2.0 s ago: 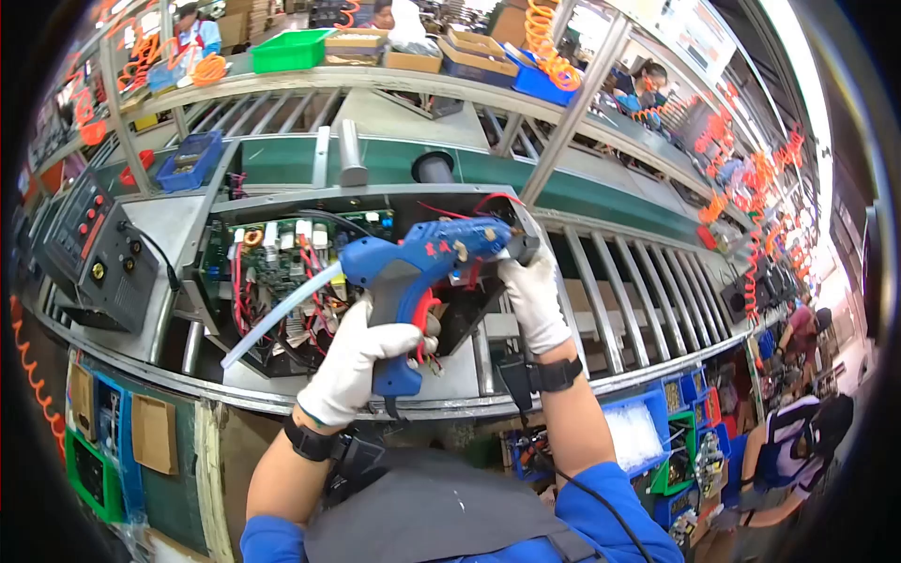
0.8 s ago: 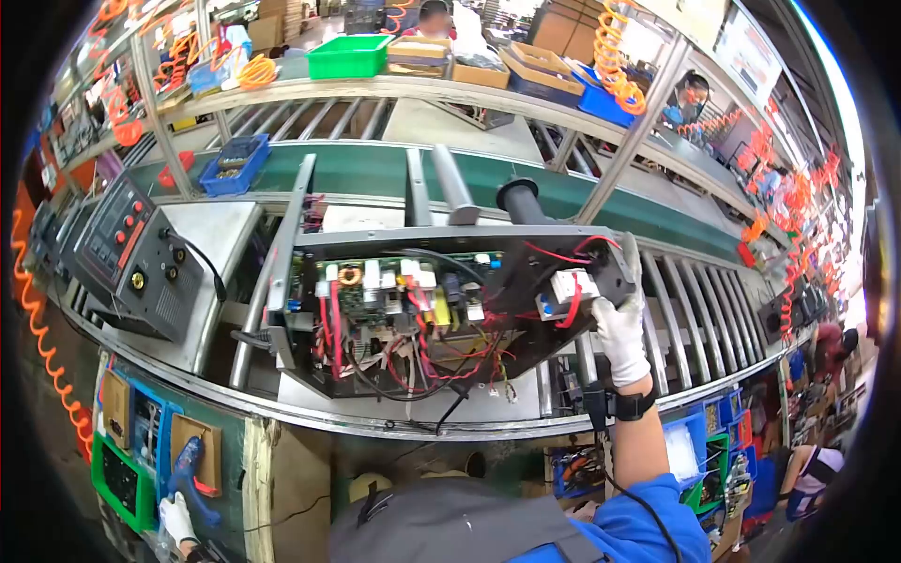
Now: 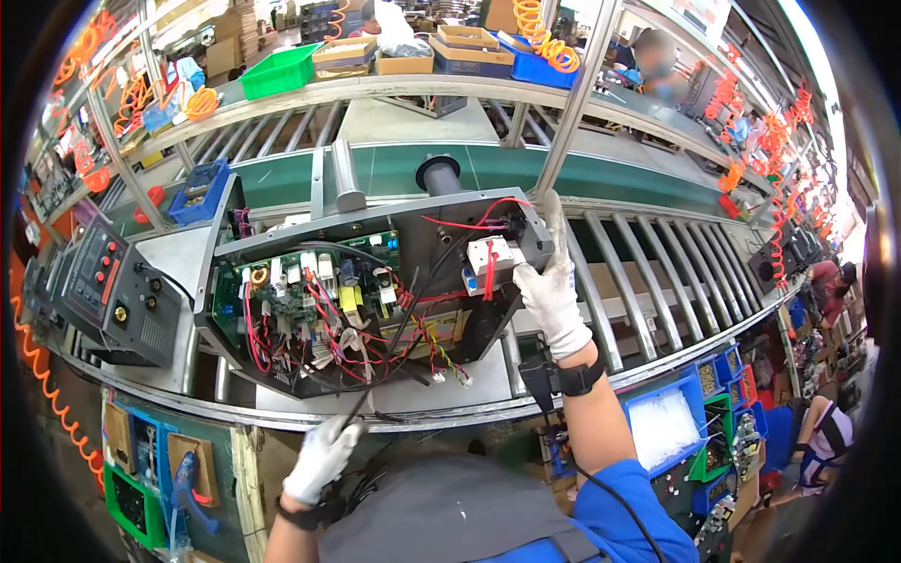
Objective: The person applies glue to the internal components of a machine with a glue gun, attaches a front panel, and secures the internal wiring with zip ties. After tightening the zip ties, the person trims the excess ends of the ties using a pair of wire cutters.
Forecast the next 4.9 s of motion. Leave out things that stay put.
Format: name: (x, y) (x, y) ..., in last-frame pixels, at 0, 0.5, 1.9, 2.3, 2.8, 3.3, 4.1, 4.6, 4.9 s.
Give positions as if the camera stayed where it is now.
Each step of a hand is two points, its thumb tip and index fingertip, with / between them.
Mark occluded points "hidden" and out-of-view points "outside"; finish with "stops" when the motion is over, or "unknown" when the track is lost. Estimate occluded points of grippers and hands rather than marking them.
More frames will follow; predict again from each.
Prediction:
long black hose: (396, 338) (368, 348) (345, 348) (353, 349) (358, 347) (365, 345) (417, 383) (416, 412) (418, 415)
left hand: (356, 432)/(358, 440) (267, 473)/(275, 466) (212, 465)/(213, 449) (212, 458)/(215, 443) (221, 454)/(226, 442) (230, 457)/(234, 444) (305, 425)/(307, 423) (322, 418)/(316, 417) (323, 414)/(324, 418)
right hand: (526, 269)/(552, 194) (528, 271)/(547, 191) (519, 260)/(532, 213) (518, 261)/(532, 212) (519, 263)/(531, 213) (520, 266)/(530, 217) (525, 269)/(535, 220) stops

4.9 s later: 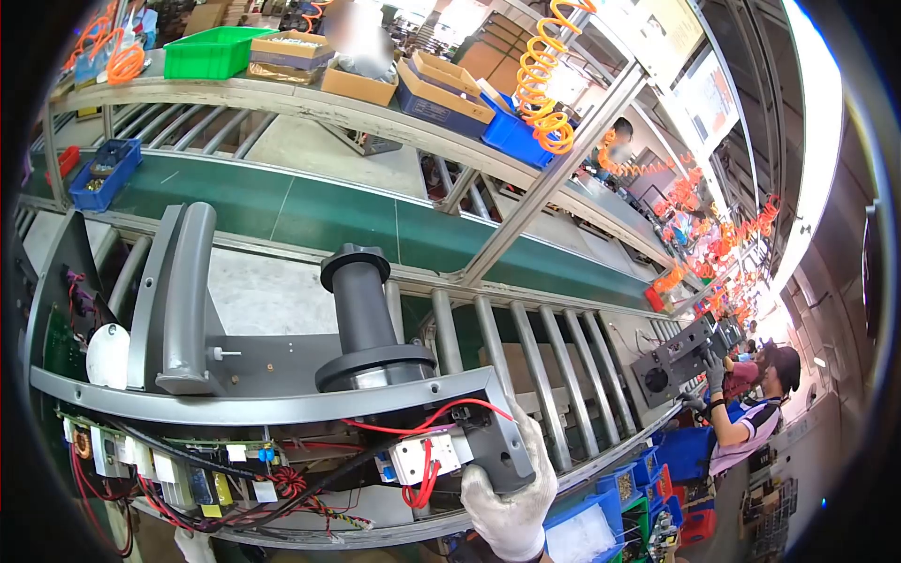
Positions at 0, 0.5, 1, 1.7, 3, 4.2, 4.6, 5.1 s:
long black hose: (303, 494) (294, 486) (285, 449) (265, 436) (263, 446) (273, 509) (308, 544) (338, 418)
left hand: (199, 521)/(200, 520) (202, 521)/(199, 514) (191, 526)/(192, 515) (171, 528)/(170, 519) (171, 548)/(168, 535) unknown
right hand: (478, 471)/(507, 401) (477, 466)/(504, 401) (473, 458)/(520, 382) (475, 478)/(504, 408) (468, 471)/(499, 400) unknown

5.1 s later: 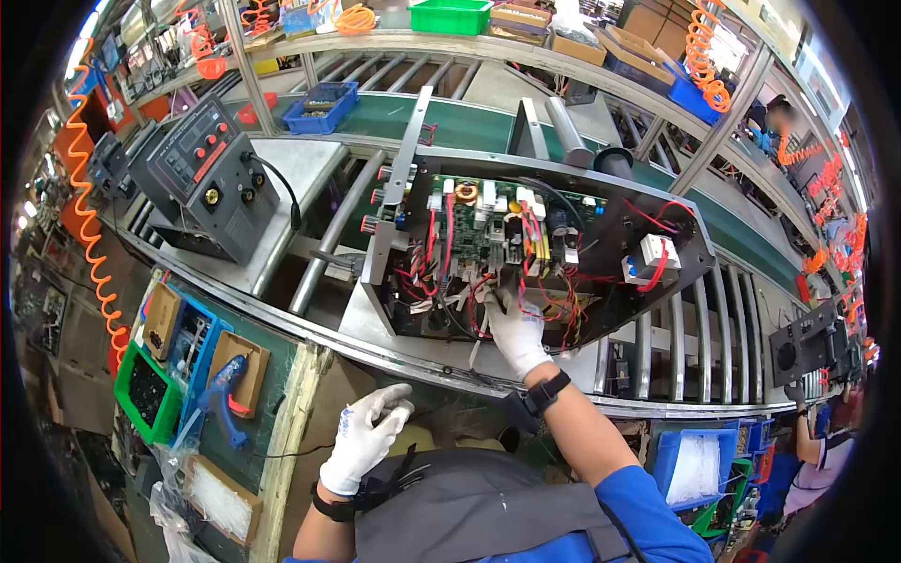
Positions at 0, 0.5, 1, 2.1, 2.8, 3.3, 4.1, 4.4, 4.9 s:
long black hose: (556, 293) (557, 291) (597, 313) stops
left hand: (403, 412)/(403, 391) (369, 392)/(374, 375) (430, 376)/(435, 356) (657, 230)/(664, 217) (656, 216)/(655, 196) (661, 215)/(659, 189) (648, 230)/(656, 219) (642, 228)/(648, 217) (641, 227)/(648, 215)
right hand: (488, 299)/(493, 298) (478, 295)/(487, 294) (512, 361)/(513, 339) (666, 257)/(690, 229) (669, 243)/(682, 218) (671, 255)/(679, 230) (650, 200)/(659, 176) (649, 210)/(662, 186) (680, 224)/(677, 196)

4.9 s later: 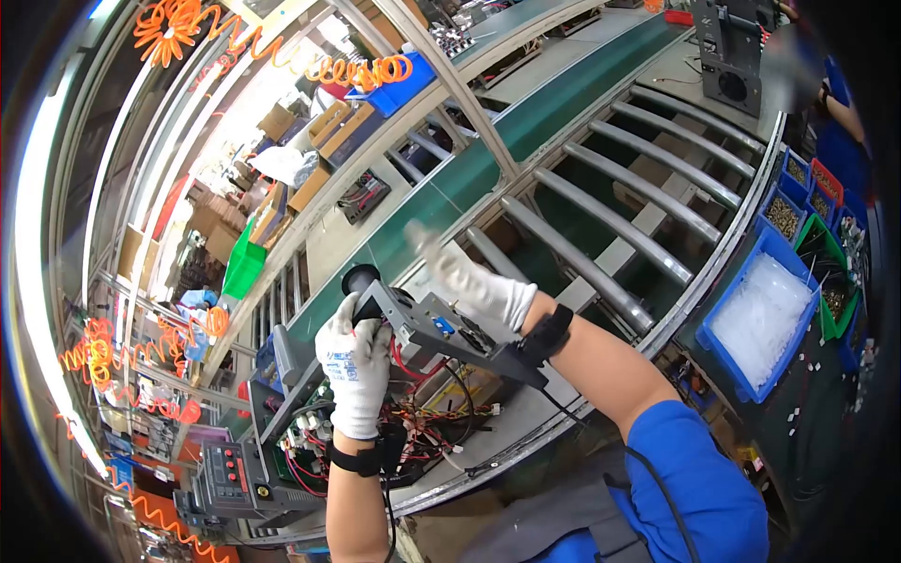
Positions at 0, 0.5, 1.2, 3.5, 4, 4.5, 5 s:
left hand: (385, 334)/(376, 324) (381, 336)/(374, 327) (379, 342)/(375, 325) (370, 346)/(362, 339) (365, 338)/(347, 318) stops
right hand: (427, 265)/(406, 243) (517, 292)/(496, 293) (653, 311)/(615, 321) (446, 258)/(395, 265) (447, 257)/(406, 265) (399, 321)/(392, 283) (407, 314)/(398, 312)

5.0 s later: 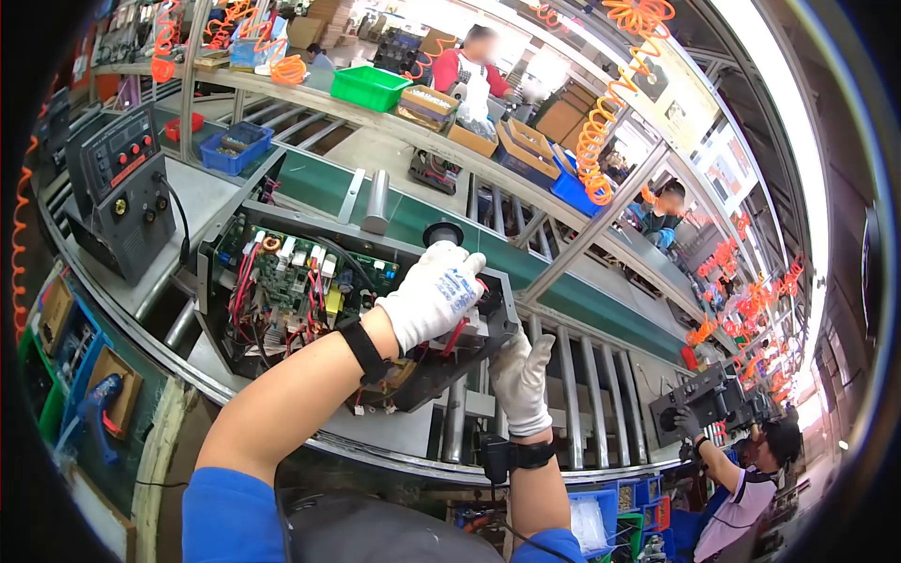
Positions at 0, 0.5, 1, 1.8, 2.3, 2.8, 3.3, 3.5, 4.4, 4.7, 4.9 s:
bunch of white zip ties: hidden hidden hidden (621, 515) (563, 474) (330, 431) (336, 385) (397, 381) (422, 308) stops
single white zip tie: hidden hidden hidden hidden hidden hidden (407, 379) (443, 373) (483, 271) stops
left hand: (471, 291)/(475, 269) (386, 457)/(381, 442) unknown
right hand: (556, 335)/(497, 307) (537, 354)/(501, 328) unknown

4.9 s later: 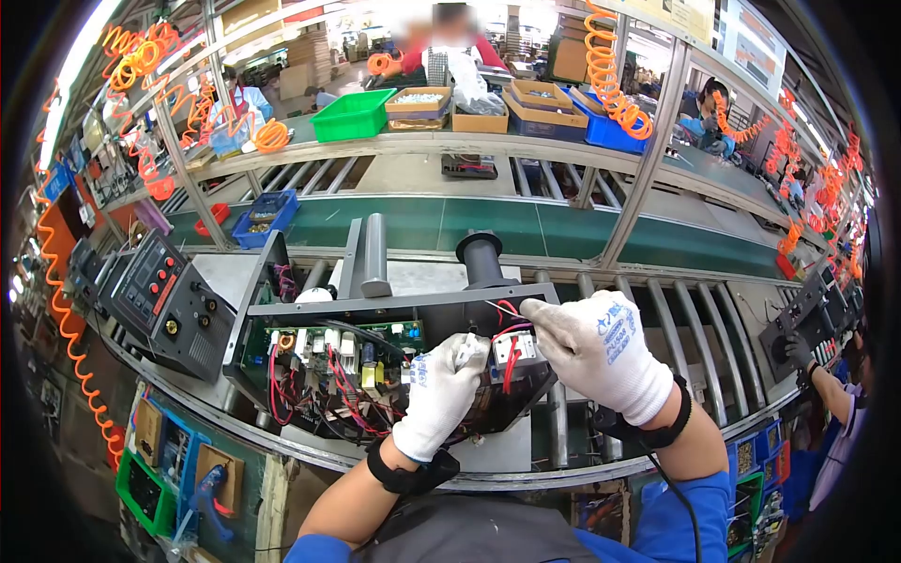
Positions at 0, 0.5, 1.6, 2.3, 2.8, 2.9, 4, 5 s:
bunch of white zip ties: (466, 352) (464, 358) (508, 401) (479, 410) (368, 400) (371, 420) (432, 443) hidden
single white zip tie: (507, 311) (501, 310) (489, 305) (469, 329) (440, 325) (441, 338) (459, 363) hidden
left hand: (482, 349)/(481, 356) (470, 348)/(472, 340) (448, 323)/(458, 340) (444, 331)/(449, 327) (377, 365)/(379, 351) (382, 396)/(377, 379) (441, 382)/(445, 382) (420, 318)/(416, 313)
right hand: (542, 332)/(534, 310) (536, 332)/(533, 313) (500, 317)/(514, 309) (485, 321)/(465, 305) (464, 328)/(458, 321) (466, 333)/(462, 325) (482, 343)/(482, 337) (467, 371)/(454, 369)

